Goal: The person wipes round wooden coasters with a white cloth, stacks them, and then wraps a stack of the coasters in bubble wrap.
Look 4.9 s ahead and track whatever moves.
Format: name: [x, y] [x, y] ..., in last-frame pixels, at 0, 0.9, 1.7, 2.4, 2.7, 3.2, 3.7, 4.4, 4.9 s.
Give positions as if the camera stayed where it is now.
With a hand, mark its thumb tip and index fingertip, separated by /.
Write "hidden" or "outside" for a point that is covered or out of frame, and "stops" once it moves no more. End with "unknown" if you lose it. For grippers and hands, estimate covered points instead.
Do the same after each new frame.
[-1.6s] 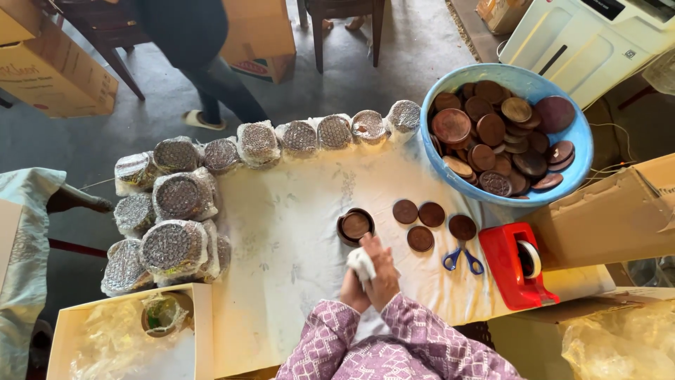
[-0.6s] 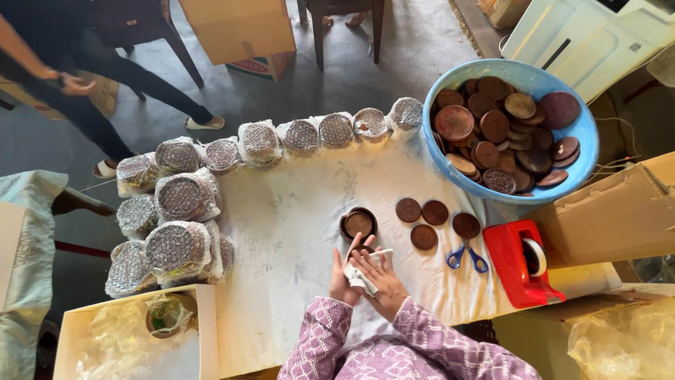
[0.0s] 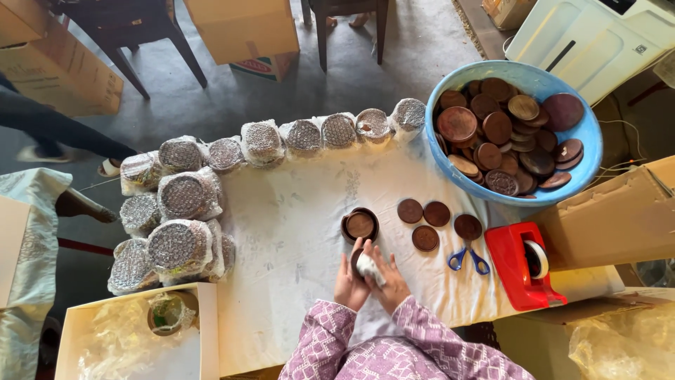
white cloth: [369, 268] [382, 246] [359, 268] [367, 256] [374, 235] [382, 253] [361, 250] [366, 253] [380, 239]
round dark wooden coaster: [358, 264] hidden [360, 248] [362, 250] [362, 251] [364, 252] [359, 265] hidden hidden
left hand: [341, 253]/[360, 237] [388, 268]/[371, 235] [331, 252]/[361, 240] [337, 252]/[371, 241] [358, 254]/[373, 237] [371, 258]/[349, 235] [351, 252]/[363, 242] [342, 252]/[367, 239] [358, 256]/[376, 240]
right hand: [363, 277]/[363, 250] [382, 244]/[367, 239] [355, 275]/[352, 252] [363, 267]/[360, 242] [377, 242]/[368, 242] [378, 252]/[375, 253] [366, 259]/[363, 235] [362, 259]/[362, 234] [379, 244]/[375, 242]

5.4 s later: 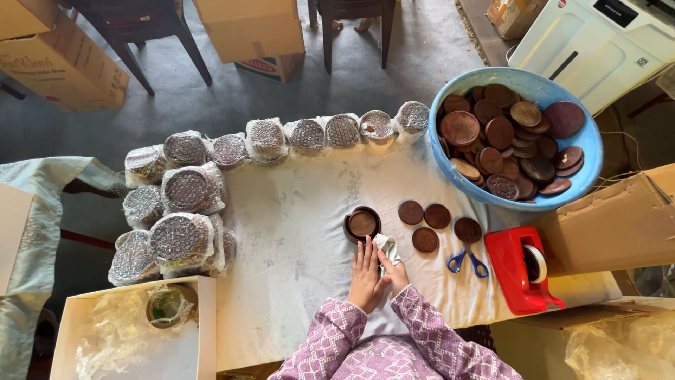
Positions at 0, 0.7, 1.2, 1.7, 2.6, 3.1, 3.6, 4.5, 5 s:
white cloth: [386, 249] [371, 252] [367, 269] [376, 255] [415, 268] [413, 265] [405, 257] [406, 263] [425, 249]
round dark wooden coaster: hidden [370, 268] [368, 259] [371, 253] [376, 243] [396, 230] [390, 238] [368, 224] [372, 223]
round brown wooden coaster: [425, 240] [425, 240] [425, 240] [425, 240] [425, 240] [425, 240] [425, 240] [425, 240] [441, 236]
left hand: [392, 275]/[372, 241] [361, 255]/[377, 248] [345, 253]/[372, 243] [392, 275]/[364, 241] [384, 254]/[368, 225] [381, 237]/[384, 229] [391, 263]/[389, 245] [373, 242]/[361, 203] [375, 239]/[362, 198]
right hand: [382, 251]/[374, 244] [373, 258]/[377, 235] [365, 281]/[361, 254] [385, 255]/[371, 251] [418, 256]/[418, 250] [415, 260]/[418, 253] [403, 255]/[410, 241] [405, 260]/[410, 249] [420, 245]/[424, 234]

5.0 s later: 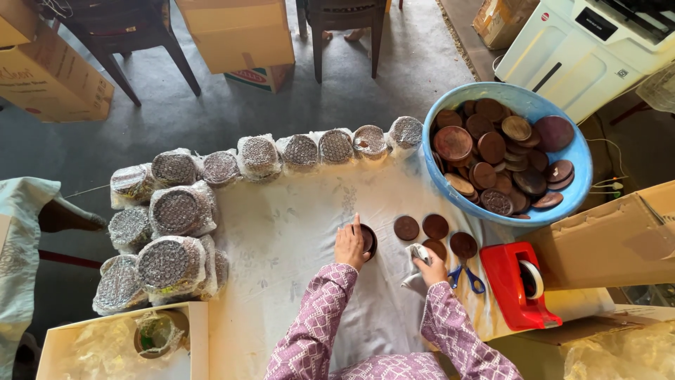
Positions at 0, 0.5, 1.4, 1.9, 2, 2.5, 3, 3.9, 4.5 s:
white cloth: [418, 262] [391, 251] [390, 260] [393, 259] [390, 258] [378, 268] [397, 281] [423, 235] [412, 221]
left hand: [368, 254]/[354, 213] [369, 257]/[358, 213] [367, 259]/[352, 222] [365, 263]/[343, 225] [363, 261]/[332, 233] [345, 251]/[337, 243] [324, 270]/[319, 261] [287, 308]/[291, 305] [308, 306]/[309, 306]
right hand: [413, 258]/[417, 246] [388, 256]/[388, 234] [385, 264]/[384, 245] [387, 263]/[388, 243] [385, 261]/[386, 238] [370, 269]/[383, 244] [390, 274]/[399, 263] [434, 241]/[427, 228] [417, 236]/[404, 222]

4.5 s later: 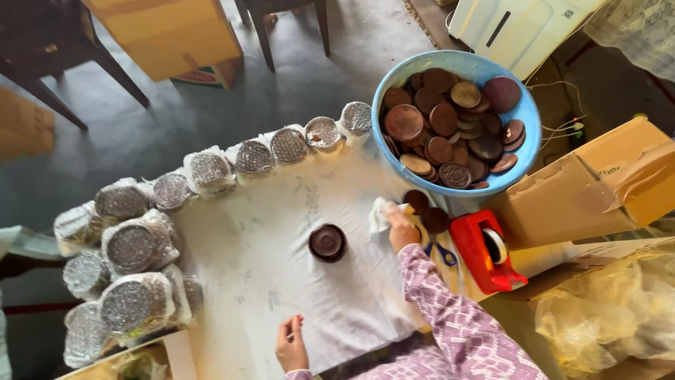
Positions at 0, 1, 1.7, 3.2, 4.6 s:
white cloth: [383, 214] [427, 199] stops
clear bubble wrap sheet: hidden hidden hidden [532, 283] [497, 279]
left hand: [293, 319]/[295, 317] [363, 291]/[362, 287] [450, 291]/[447, 285] [499, 271]/[498, 262] [506, 294]/[496, 260]
right hand: [392, 226]/[377, 214] [492, 268]/[495, 253] [530, 262]/[543, 263] [546, 287]/[558, 279] [505, 284]/[497, 277]

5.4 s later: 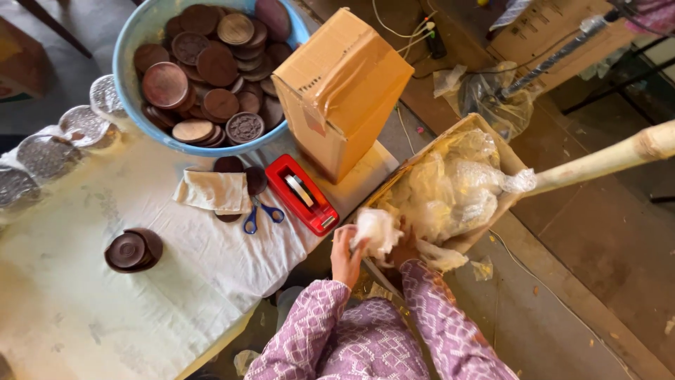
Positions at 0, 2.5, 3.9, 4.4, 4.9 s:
white cloth: [213, 191] [213, 191] [252, 195] [262, 194] [262, 194]
clear bubble wrap sheet: [376, 230] [231, 258] [214, 269] [189, 270] [199, 265]
left hand: [366, 237]/[356, 228] [206, 275]/[211, 263] [201, 284]/[189, 274] [166, 284]/[155, 269] [167, 281]/[125, 275]
right hand: [376, 250]/[398, 224] [428, 272]/[421, 257] [268, 208]/[262, 192] [212, 234]/[210, 205] [217, 225]/[215, 224]

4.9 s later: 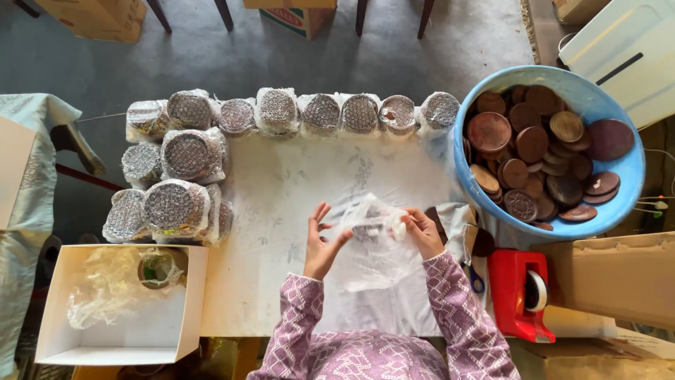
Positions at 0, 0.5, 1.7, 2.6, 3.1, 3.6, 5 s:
clear bubble wrap sheet: [371, 239] [366, 227] [372, 237] [363, 258] [362, 255] [367, 248] [368, 245]
left hand: [350, 233]/[323, 203] [320, 219]/[321, 214] [364, 250]/[362, 241] [336, 238]/[345, 228] [328, 241]/[319, 220] [346, 227]/[340, 221] [319, 237]/[320, 236]
right hand: [402, 220]/[397, 215] [422, 215]/[417, 203] [414, 223]/[409, 220] [375, 232]/[379, 204] [384, 218]/[389, 219] [411, 204]/[407, 208] [383, 198]/[384, 198]

